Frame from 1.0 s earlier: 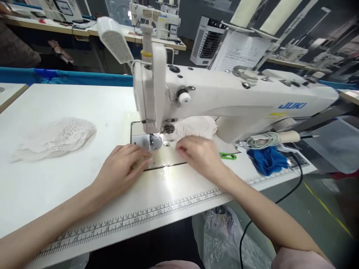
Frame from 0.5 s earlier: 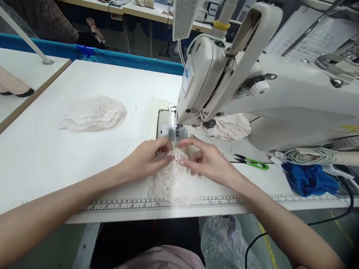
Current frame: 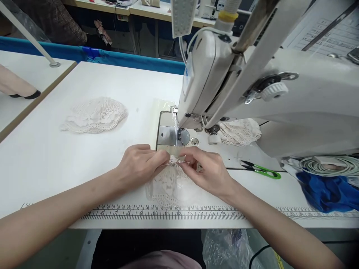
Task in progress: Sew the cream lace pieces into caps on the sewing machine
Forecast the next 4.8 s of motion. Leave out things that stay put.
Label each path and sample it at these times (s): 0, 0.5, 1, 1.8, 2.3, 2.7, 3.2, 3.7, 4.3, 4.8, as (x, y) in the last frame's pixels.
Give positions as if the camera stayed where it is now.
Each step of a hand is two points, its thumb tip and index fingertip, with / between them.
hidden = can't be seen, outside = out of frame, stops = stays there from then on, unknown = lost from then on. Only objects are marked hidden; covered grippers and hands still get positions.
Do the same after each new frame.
cream lace cap piece: (172, 183) (172, 185) (172, 184) (172, 185) (172, 186) (171, 189) (177, 174) (181, 173) (181, 165) (182, 161)
left hand: (166, 157)/(162, 164) (168, 158)/(163, 165) (167, 157)/(162, 166) (168, 158)/(163, 166) (169, 161)/(167, 165) (171, 168)/(176, 168) (173, 162)/(176, 151) (175, 167)/(181, 159) (177, 160)/(182, 150) (179, 157)/(182, 147)
right hand: (184, 162)/(179, 158) (181, 165)/(176, 163) (184, 163)/(177, 159) (183, 164)/(176, 162) (182, 169)/(174, 171) (183, 181)/(181, 188) (178, 150)/(177, 153) (191, 149)/(194, 140) (184, 153)/(187, 141) (184, 150)/(187, 139)

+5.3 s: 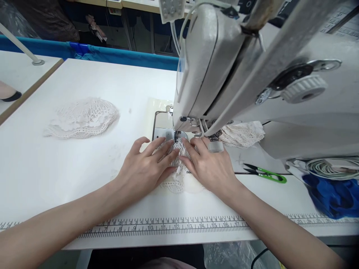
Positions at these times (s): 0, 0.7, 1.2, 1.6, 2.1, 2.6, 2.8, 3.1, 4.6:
cream lace cap piece: (179, 164) (178, 160) (180, 157) (183, 148) (179, 158) (177, 156) (177, 151) (178, 147) (177, 145)
left hand: (175, 162)/(179, 150) (174, 176)/(176, 164) (174, 166)/(172, 162) (177, 153)/(168, 159) (171, 168)/(180, 164) (169, 168)/(179, 161) (170, 162)/(179, 155) (170, 156)/(180, 148) (173, 161)/(177, 157)
right hand: (182, 154)/(184, 140) (184, 173)/(183, 165) (187, 167)/(183, 160) (193, 147)/(187, 147) (189, 167)/(183, 171) (188, 164)/(183, 168) (189, 158)/(183, 163) (190, 151)/(182, 151) (184, 156)/(180, 158)

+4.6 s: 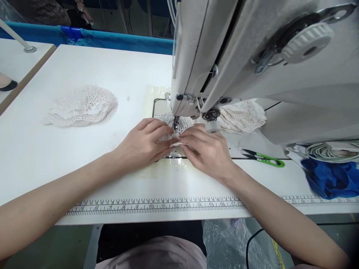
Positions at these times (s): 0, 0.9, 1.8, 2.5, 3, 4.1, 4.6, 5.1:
cream lace cap piece: (176, 131) (175, 125) (173, 120) (169, 113) (169, 112) (168, 111) (169, 134) (174, 146)
left hand: (173, 147)/(177, 143) (170, 141)/(179, 135) (171, 145)/(176, 136) (172, 141)/(178, 130) (172, 142)/(178, 128) (172, 142)/(177, 126) (166, 138)/(172, 135) (170, 142)/(178, 135)
right hand: (184, 141)/(179, 143) (185, 137)/(179, 137) (182, 143)/(180, 136) (182, 139)/(180, 130) (181, 138)/(180, 129) (182, 137)/(180, 131) (183, 145)/(173, 145) (182, 140)/(183, 138)

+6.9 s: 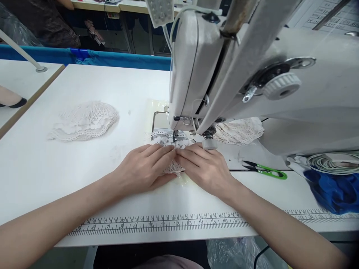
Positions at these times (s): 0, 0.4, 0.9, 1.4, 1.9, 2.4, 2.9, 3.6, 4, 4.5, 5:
cream lace cap piece: (175, 151) (175, 154) (174, 149) (174, 147) (172, 140) (170, 136) (171, 134) (167, 125) (164, 124) (151, 155) (173, 179)
left hand: (174, 169)/(175, 155) (167, 165)/(177, 154) (165, 159)/(177, 150) (165, 158)/(176, 149) (168, 160)/(177, 152) (170, 158)/(177, 149) (170, 160)/(175, 150) (171, 156)/(175, 143) (171, 153)/(175, 141) (180, 191)/(175, 184) (160, 153)/(155, 155)
right hand: (184, 159)/(177, 158) (183, 162)/(177, 162) (184, 157)/(176, 157) (185, 154)/(177, 154) (186, 155)/(177, 153) (187, 153)/(178, 151) (184, 154)/(179, 151) (181, 151)/(179, 142) (185, 149)/(184, 144) (178, 166)/(164, 159) (195, 159)/(186, 171)

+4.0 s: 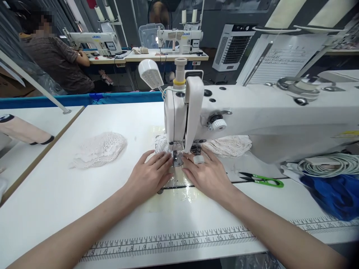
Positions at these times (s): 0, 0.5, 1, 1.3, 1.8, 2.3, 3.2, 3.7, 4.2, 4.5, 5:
cream lace cap piece: (165, 146) (155, 173) (177, 195) (178, 198) (183, 204) (182, 204) (183, 206) (183, 206) (189, 199) (190, 194) (187, 185)
left hand: (173, 170)/(175, 159) (183, 205)/(178, 200) (163, 172)/(159, 174) (167, 173)/(166, 173) (176, 179)/(171, 176) (171, 179)/(169, 183) (169, 179)/(168, 184) (174, 187)/(176, 190) (174, 180)/(175, 175) (176, 188)/(179, 179) (176, 183)/(179, 171)
right hand: (184, 166)/(183, 161) (179, 182)/(167, 176) (194, 174)/(188, 187) (185, 177)/(179, 168) (178, 177)/(182, 186) (182, 178)/(177, 177) (184, 180)/(177, 179) (187, 194)/(186, 196) (179, 170)/(177, 173) (183, 168)/(180, 167) (181, 172)/(181, 161)

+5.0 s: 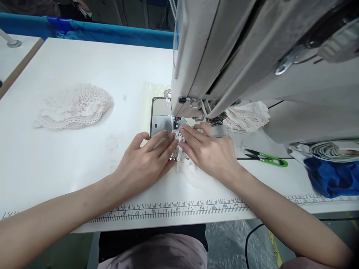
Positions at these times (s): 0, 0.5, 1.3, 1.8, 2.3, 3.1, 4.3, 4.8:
cream lace cap piece: (187, 158) (188, 153) (186, 144) (191, 138) (187, 134) (186, 132) (187, 133) (184, 131)
left hand: (174, 156)/(179, 143) (176, 153)/(181, 140) (176, 151)/(179, 135) (172, 145)/(180, 137) (174, 136)/(176, 140) (172, 135)/(174, 134) (172, 142)/(175, 141) (176, 156)/(180, 143)
right hand: (181, 143)/(182, 131) (183, 138)/(183, 129) (186, 135)/(183, 125) (189, 141)/(186, 140) (187, 142)/(180, 139) (189, 133)/(180, 130) (189, 141)/(180, 139) (187, 148)/(180, 147)

